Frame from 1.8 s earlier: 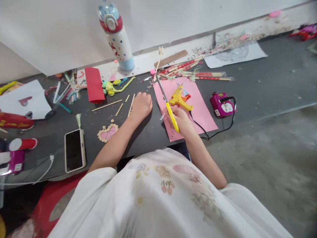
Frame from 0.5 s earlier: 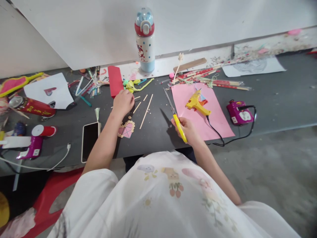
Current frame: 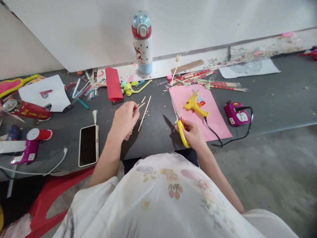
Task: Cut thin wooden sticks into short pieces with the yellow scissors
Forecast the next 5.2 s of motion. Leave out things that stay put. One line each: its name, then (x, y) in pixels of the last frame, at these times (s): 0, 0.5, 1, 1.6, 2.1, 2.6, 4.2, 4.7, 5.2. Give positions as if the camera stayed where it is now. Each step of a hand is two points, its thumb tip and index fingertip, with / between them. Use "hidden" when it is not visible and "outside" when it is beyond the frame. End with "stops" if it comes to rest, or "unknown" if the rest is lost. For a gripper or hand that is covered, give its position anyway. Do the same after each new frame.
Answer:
yellow-handled scissors: (179, 122) (179, 124) (171, 126) (170, 126) (170, 126) (170, 125) (165, 116) (162, 117) (164, 113)
thin wooden stick: (135, 110) (147, 118) (145, 118) (146, 117) (148, 117) (148, 116) (142, 106) (139, 107) (140, 107)
left hand: (137, 110)/(138, 110) (149, 117)/(150, 116) (152, 114)/(152, 114) (154, 115)/(157, 115) (155, 115)/(156, 118) (156, 115)/(157, 119) (191, 135)/(191, 132) (189, 137)/(185, 137) (177, 130)/(183, 130)
right hand: (173, 128)/(177, 128) (172, 133)/(178, 131) (167, 138)/(173, 132) (165, 137)/(171, 132) (163, 137)/(170, 131) (162, 137)/(170, 132) (177, 122)/(171, 116) (172, 126)/(171, 122) (158, 128)/(159, 130)

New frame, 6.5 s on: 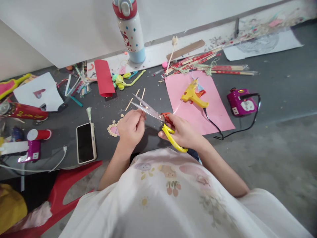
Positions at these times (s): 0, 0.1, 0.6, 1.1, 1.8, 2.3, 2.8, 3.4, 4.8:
yellow-handled scissors: (162, 120) (162, 120) (162, 120) (162, 121) (158, 114) (155, 112) (155, 114) (155, 117) (160, 115)
thin wooden stick: (136, 113) (135, 113) (135, 113) (135, 114) (127, 109) (126, 107) (126, 108) (127, 110) (134, 108)
left hand: (141, 116)/(146, 118) (141, 115)/(146, 119) (141, 115)/(145, 119) (142, 115)/(145, 118) (153, 115)/(155, 107) (185, 130)/(184, 126) unknown
right hand: (157, 135)/(162, 123) (157, 135)/(162, 122) (157, 135)/(162, 123) (156, 135)/(163, 125) (154, 120)/(160, 124) (159, 121)/(158, 115) unknown

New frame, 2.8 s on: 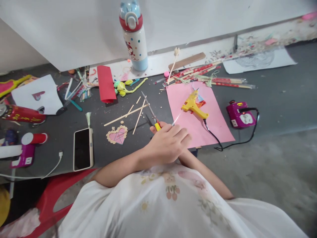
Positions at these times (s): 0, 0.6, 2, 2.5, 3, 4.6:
yellow-handled scissors: (156, 124) (156, 126) (161, 125) (162, 129) (162, 130) (157, 127)
thin wooden stick: (128, 117) (129, 120) (135, 117) (136, 120) (136, 120) hidden

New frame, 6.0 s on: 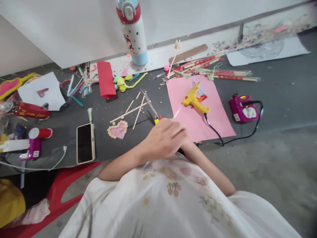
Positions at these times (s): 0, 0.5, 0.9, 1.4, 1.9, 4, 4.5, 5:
yellow-handled scissors: (156, 117) (162, 114) (163, 116) (159, 124) (160, 125) (150, 121) (155, 128) (158, 131)
thin wooden stick: hidden (137, 107) (137, 107) (135, 115) (135, 115) hidden (129, 121) (132, 123)
left hand: (180, 136)/(184, 135) (163, 136)/(156, 145) (163, 137)/(157, 145) (143, 115)/(144, 111) (141, 117)/(146, 118) (177, 140)/(177, 140) (134, 123)/(136, 116) (134, 126)/(140, 129)

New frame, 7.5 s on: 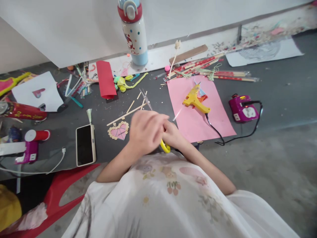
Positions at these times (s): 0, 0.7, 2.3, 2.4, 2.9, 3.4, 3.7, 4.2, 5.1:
yellow-handled scissors: (151, 109) (163, 116) (163, 122) (163, 122) (163, 122) (157, 118) (157, 118) (157, 117) (165, 122)
thin wooden stick: (126, 114) (138, 114) (138, 117) (138, 117) (138, 117) (131, 116) (131, 116) (131, 115) (140, 121)
left hand: (160, 123)/(166, 117) (167, 139)/(158, 144) (146, 117)/(148, 120) (146, 117)/(148, 120) (146, 116)/(147, 120) (181, 143)/(187, 139) (182, 140)/(184, 138) (169, 138)/(175, 134) (146, 120)/(149, 118)
right hand: (152, 128)/(157, 127) (159, 126)/(167, 121) (159, 134)/(165, 127) (159, 135)/(164, 127) (157, 134)/(166, 129) (166, 123)/(164, 123) (167, 125)/(167, 120) (154, 129)/(158, 130) (158, 139)/(166, 124)

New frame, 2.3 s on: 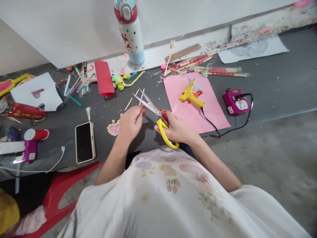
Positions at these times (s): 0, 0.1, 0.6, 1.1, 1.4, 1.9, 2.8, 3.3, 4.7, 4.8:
yellow-handled scissors: (160, 116) (160, 116) (160, 116) (154, 112) (154, 111) (154, 111) (162, 115) (162, 116) (154, 111) (154, 112)
thin wooden stick: (136, 112) (136, 112) (136, 112) (129, 111) (129, 111) (129, 111) (138, 116) (138, 115) (130, 110) (130, 110)
left hand: (144, 111)/(145, 115) (144, 110)/(146, 115) (144, 110)/(145, 115) (177, 132)/(182, 129) (178, 131)/(180, 129) (165, 128)/(171, 125) (143, 113)/(146, 112) (145, 112)/(147, 113) unknown
right hand: (156, 128)/(162, 121) (156, 128)/(161, 121) (155, 127)/(163, 123) (163, 117)/(161, 118) (164, 119)/(164, 114) (152, 123)/(156, 125) (155, 131)/(162, 118) (156, 131)/(162, 117) (168, 117)/(163, 115) (167, 118)/(163, 116)

